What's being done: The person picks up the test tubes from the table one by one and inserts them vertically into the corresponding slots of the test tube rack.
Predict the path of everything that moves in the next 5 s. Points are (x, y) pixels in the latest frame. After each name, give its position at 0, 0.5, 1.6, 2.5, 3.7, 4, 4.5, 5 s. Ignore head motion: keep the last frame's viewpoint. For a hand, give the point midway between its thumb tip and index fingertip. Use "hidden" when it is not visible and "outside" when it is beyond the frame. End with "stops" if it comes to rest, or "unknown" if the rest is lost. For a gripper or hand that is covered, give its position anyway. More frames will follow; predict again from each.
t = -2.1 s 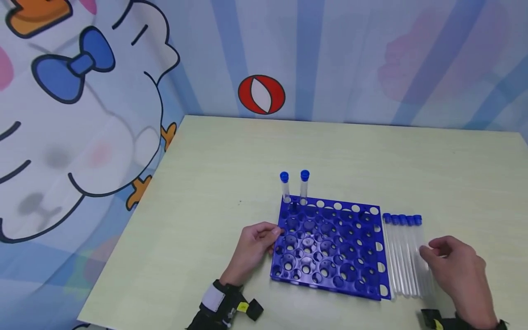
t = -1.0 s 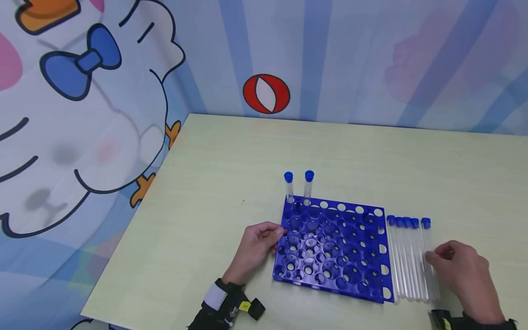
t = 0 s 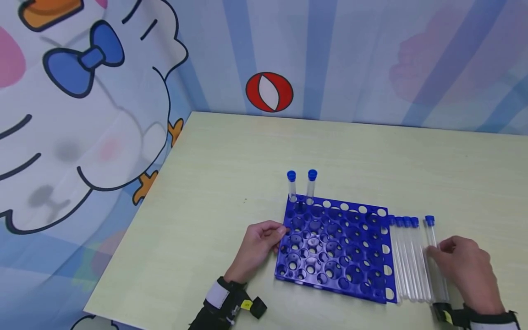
clear test tube with blue cap: (437, 258) (439, 253) (445, 230) (445, 224) (429, 209) (417, 203) (396, 196) (381, 192)
right hand: (423, 243) (425, 237) (434, 225) (432, 219) (416, 205) (404, 199) (385, 194) (370, 191)

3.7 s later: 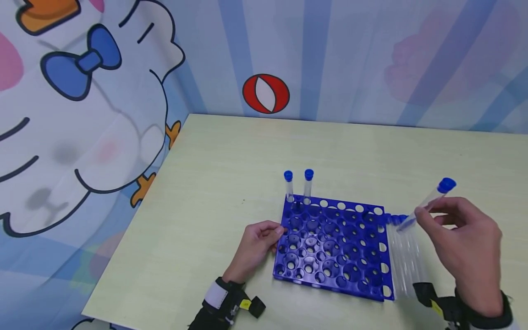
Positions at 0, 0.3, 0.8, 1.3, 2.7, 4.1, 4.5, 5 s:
clear test tube with blue cap: (424, 206) (412, 201) (391, 194) (376, 191) (342, 181) (328, 188) (327, 191) (327, 194)
right hand: (411, 203) (400, 198) (380, 193) (366, 189) (335, 179) (321, 187) (321, 190) (320, 192)

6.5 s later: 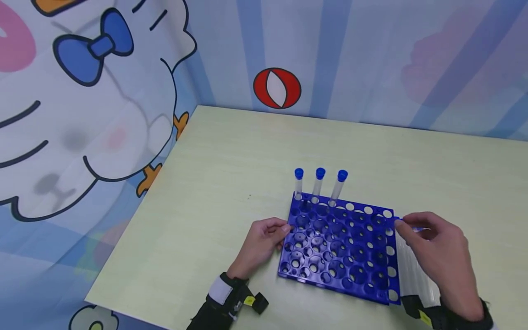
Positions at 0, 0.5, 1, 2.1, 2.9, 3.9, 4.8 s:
clear test tube with blue cap: (424, 261) (424, 261) (424, 261) (428, 264) (431, 264) (439, 256) (441, 246)
right hand: (388, 214) (412, 235) (416, 244) (416, 251) (416, 252) (424, 243) (428, 234)

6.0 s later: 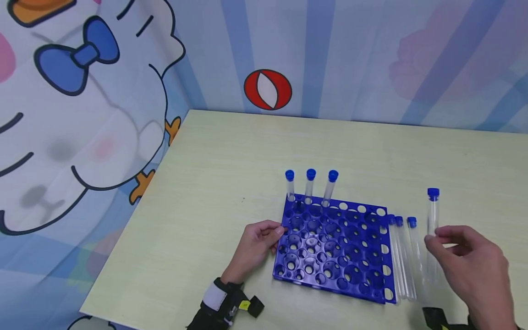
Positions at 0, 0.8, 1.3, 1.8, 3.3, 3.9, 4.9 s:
clear test tube with blue cap: (432, 237) (435, 231) (436, 221) (418, 208) (381, 194) (371, 187) (358, 184)
right hand: (420, 226) (421, 227) (418, 218) (404, 207) (369, 195) (360, 190) (349, 186)

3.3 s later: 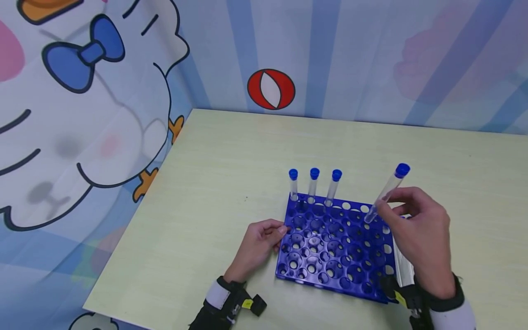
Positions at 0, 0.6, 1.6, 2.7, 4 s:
clear test tube with blue cap: (384, 194) (375, 187) (362, 184) (352, 195) (348, 199)
right hand: (372, 195) (363, 190) (352, 186) (347, 194) (343, 199)

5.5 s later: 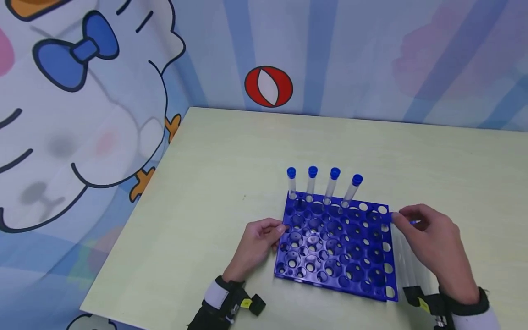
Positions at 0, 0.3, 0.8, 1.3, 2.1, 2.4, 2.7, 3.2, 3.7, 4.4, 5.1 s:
clear test tube with blue cap: (415, 262) (415, 262) (415, 262) (415, 262) (423, 259) (423, 260) (423, 260) (427, 259) (430, 253) (430, 244) (433, 230)
right hand: (385, 208) (395, 219) (406, 232) (408, 238) (408, 243) (407, 244) (408, 244) (411, 242) (415, 236) (416, 233) (419, 225)

